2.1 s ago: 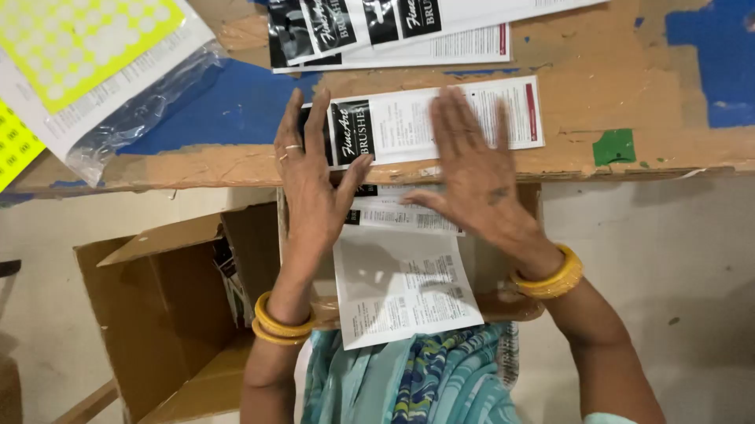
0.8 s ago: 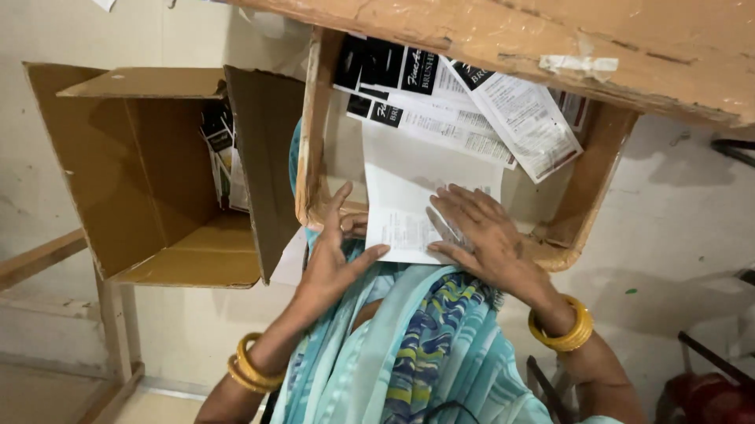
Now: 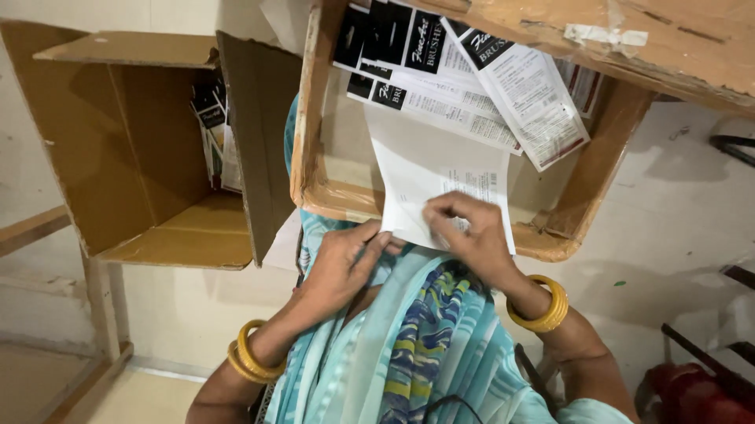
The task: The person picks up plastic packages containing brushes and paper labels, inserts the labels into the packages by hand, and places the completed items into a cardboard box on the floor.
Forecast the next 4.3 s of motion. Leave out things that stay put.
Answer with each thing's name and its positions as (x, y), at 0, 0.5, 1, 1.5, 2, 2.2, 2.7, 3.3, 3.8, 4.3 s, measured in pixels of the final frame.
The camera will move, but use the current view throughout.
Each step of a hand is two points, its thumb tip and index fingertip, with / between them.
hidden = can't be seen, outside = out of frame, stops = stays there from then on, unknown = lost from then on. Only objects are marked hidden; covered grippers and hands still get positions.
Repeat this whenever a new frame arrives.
white label backing sheet: (442, 188) (417, 190) (447, 214) stops
small white printed label: (419, 218) (476, 141) (450, 165) (489, 91) outside outside outside outside outside outside
left hand: (388, 237)/(398, 234) (408, 241)/(402, 189) (425, 177)/(440, 158) (460, 113)/(474, 84) (533, 3)/outside (544, 23)/outside (557, 25)/outside outside outside outside
right hand: (430, 218)/(429, 208) (498, 187)/(503, 184) outside (561, 97)/outside (557, 76)/outside (579, 50)/outside (713, 27)/(742, 26) outside outside outside

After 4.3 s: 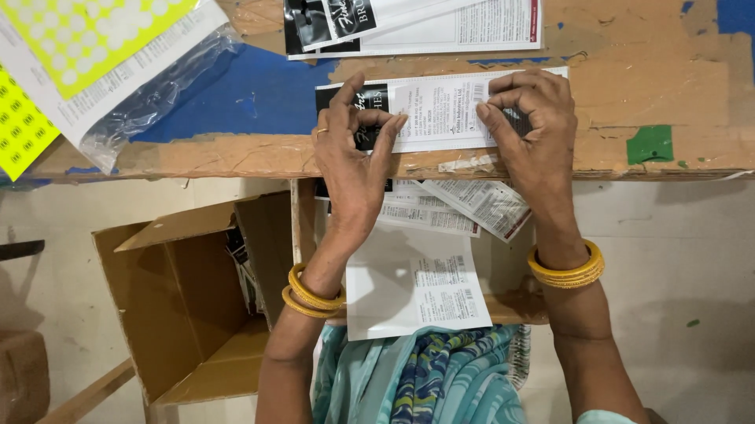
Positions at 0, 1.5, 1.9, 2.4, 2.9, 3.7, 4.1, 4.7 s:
black and white brush package: (441, 112) (441, 229) stops
black and white brush package: hidden hidden hidden hidden hidden (407, 5) (427, 100) (433, 118)
white label backing sheet: (415, 279) (400, 270) (402, 270) (404, 271) (405, 293) stops
small white printed label: (441, 111) (438, 228) stops
small white printed label: (449, 304) (449, 304) (449, 304) (444, 294) (503, 228) (421, 232) (408, 193) (437, 169)
left hand: (400, 121)/(360, 75) (409, 318)/(421, 329) (422, 313)/(434, 319) (432, 314)/(434, 321) (420, 347)/(433, 351) (393, 247)/(406, 235) (386, 215)/(392, 199) (401, 189)/(414, 168)
right hand: (478, 110)/(488, 107) (458, 290)/(458, 262) (441, 324)/(442, 301) (452, 300)/(449, 298) (536, 226)/(529, 227) (434, 26)/outside (447, 139)/(449, 71) (483, 165)/(493, 162)

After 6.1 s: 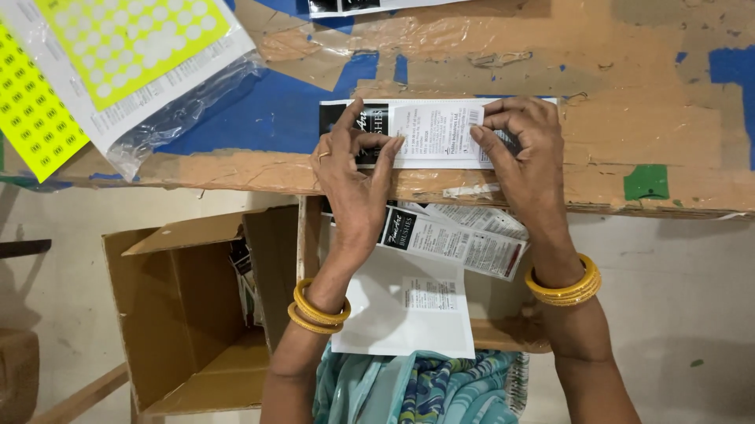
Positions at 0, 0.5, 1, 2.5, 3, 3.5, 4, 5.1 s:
black and white brush package: (439, 132) (439, 131) (441, 133) (470, 219) stops
white label backing sheet: (403, 303) (403, 303) (403, 303) (400, 290) (408, 284) (406, 320) stops
small white printed label: (439, 132) (438, 130) (430, 133) (470, 214) stops
small white printed label: (431, 294) (431, 294) (431, 294) (436, 280) (496, 247) (421, 258) (406, 247) (420, 244)
left hand: (399, 144)/(358, 101) (400, 141)/(362, 102) (376, 152)/(375, 128) (419, 313)/(421, 302) (408, 322)/(423, 320) (397, 281)/(409, 256) (381, 256)/(398, 245) (400, 257)/(413, 238)
right hand: (476, 132)/(482, 128) (473, 133)/(486, 128) (385, 198)/(419, 104) (430, 296)/(432, 283) (532, 232)/(523, 227) (412, 312)/(418, 286) outside (431, 213)/(432, 146)

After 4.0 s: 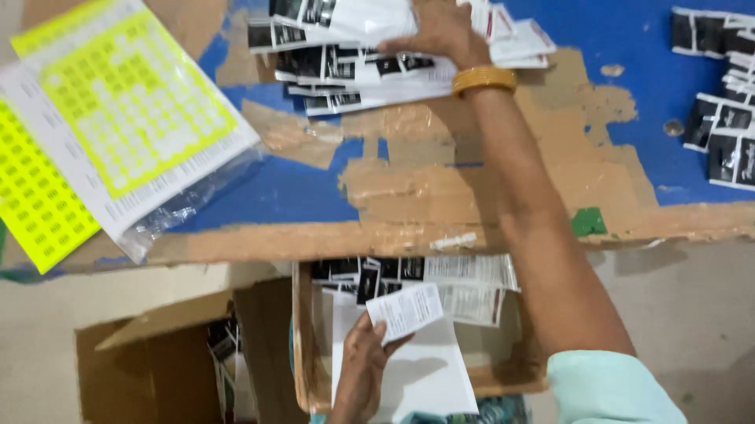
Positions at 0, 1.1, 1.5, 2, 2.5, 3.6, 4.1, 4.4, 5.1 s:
black and white brush package: hidden (406, 224) (396, 138) (412, 227) (420, 229) (420, 229) (420, 229) (409, 204) (408, 200)
black and white brush package: hidden (436, 179) (420, 154) (434, 135) stops
small white printed label: (405, 311) (417, 306) (412, 299) (409, 290) (462, 294) (429, 248) (417, 204) (412, 196) (413, 196)
left hand: (382, 323)/(396, 312) (400, 322)/(409, 303) (393, 315)/(402, 298) (391, 311)/(398, 293) (415, 310)/(378, 263) (403, 266)/(383, 238) (380, 229)/(337, 192) (377, 211)/(331, 176) (377, 210)/(333, 175)
right hand: (383, 49)/outside (423, 277)/(416, 220) (412, 169)/(399, 128) (451, 254)/(451, 190) (499, 290)/(506, 281) (475, 250)/(486, 226) (456, 210)/(461, 206) (447, 198)/(453, 195) (447, 199)/(451, 195)

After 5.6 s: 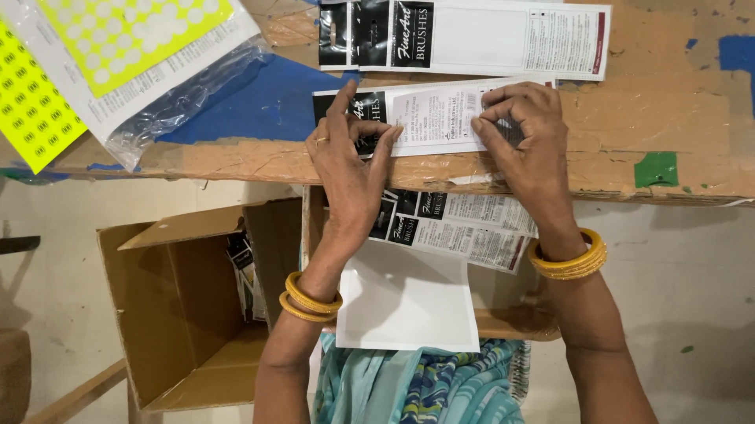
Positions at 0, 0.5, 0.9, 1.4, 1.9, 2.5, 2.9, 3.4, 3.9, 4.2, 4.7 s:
black and white brush package: (434, 118) (429, 125) (451, 241) (486, 200) stops
white label backing sheet: (406, 294) (406, 294) (406, 294) (350, 307) (204, 179) hidden hidden hidden hidden hidden hidden
small white printed label: (436, 117) (429, 122) (462, 241) (484, 193) (484, 193) (484, 193) (484, 193) hidden hidden hidden hidden
clear plastic bag of label and yellow sticker sheets: (144, 49) (144, 49) (144, 49) (144, 49) (144, 49) (144, 49) (144, 49) outside outside outside outside
left hand: (396, 130)/(348, 82) (381, 137)/(404, 110) (330, 273)/(323, 254) (304, 334)/(295, 277) (271, 227)/(265, 185) (205, 222)/(178, 219) (102, 138)/(77, 129) (30, 129)/(18, 119) (58, 147)/(35, 127) (83, 154)/(10, 111) (78, 131)/(9, 109)
right hand: (476, 124)/(485, 121) (385, 207)/(408, 106) (520, 254)/(493, 231) (484, 268)/(481, 238) (479, 260)/(477, 229) (448, 280)/(443, 259) (287, 298)/(264, 289) (136, 108)/(107, 92) (142, 88)/(100, 73) (129, 96)/(129, 85) (104, 108)/(107, 98)

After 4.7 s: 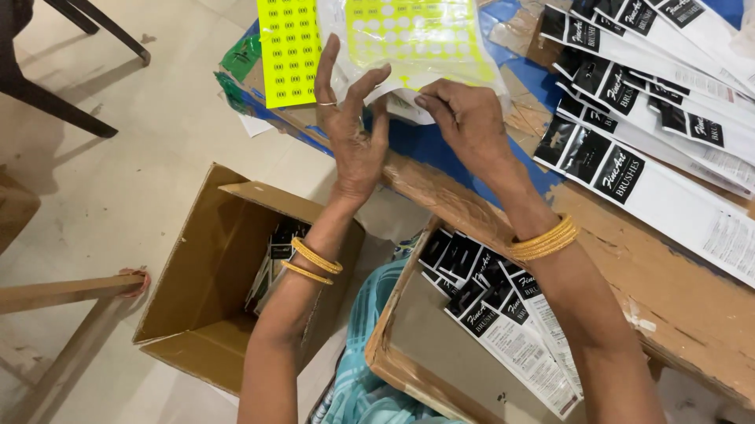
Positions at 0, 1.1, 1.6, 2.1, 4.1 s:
clear plastic bag of label and yellow sticker sheets: (415, 47) (417, 69) (414, 45) (434, 72) hidden
full sheet of printed white labels: hidden hidden (420, 94) (430, 150) (475, 342)
left hand: (384, 101)/(389, 70) (367, 82)/(307, 55) (404, 93)/(380, 75) (400, 108)/(397, 84) unknown
right hand: (420, 100)/(422, 95) (398, 152)/(393, 143) (432, 64)/(451, 65) (397, 185)/(393, 175) outside/(462, 400)

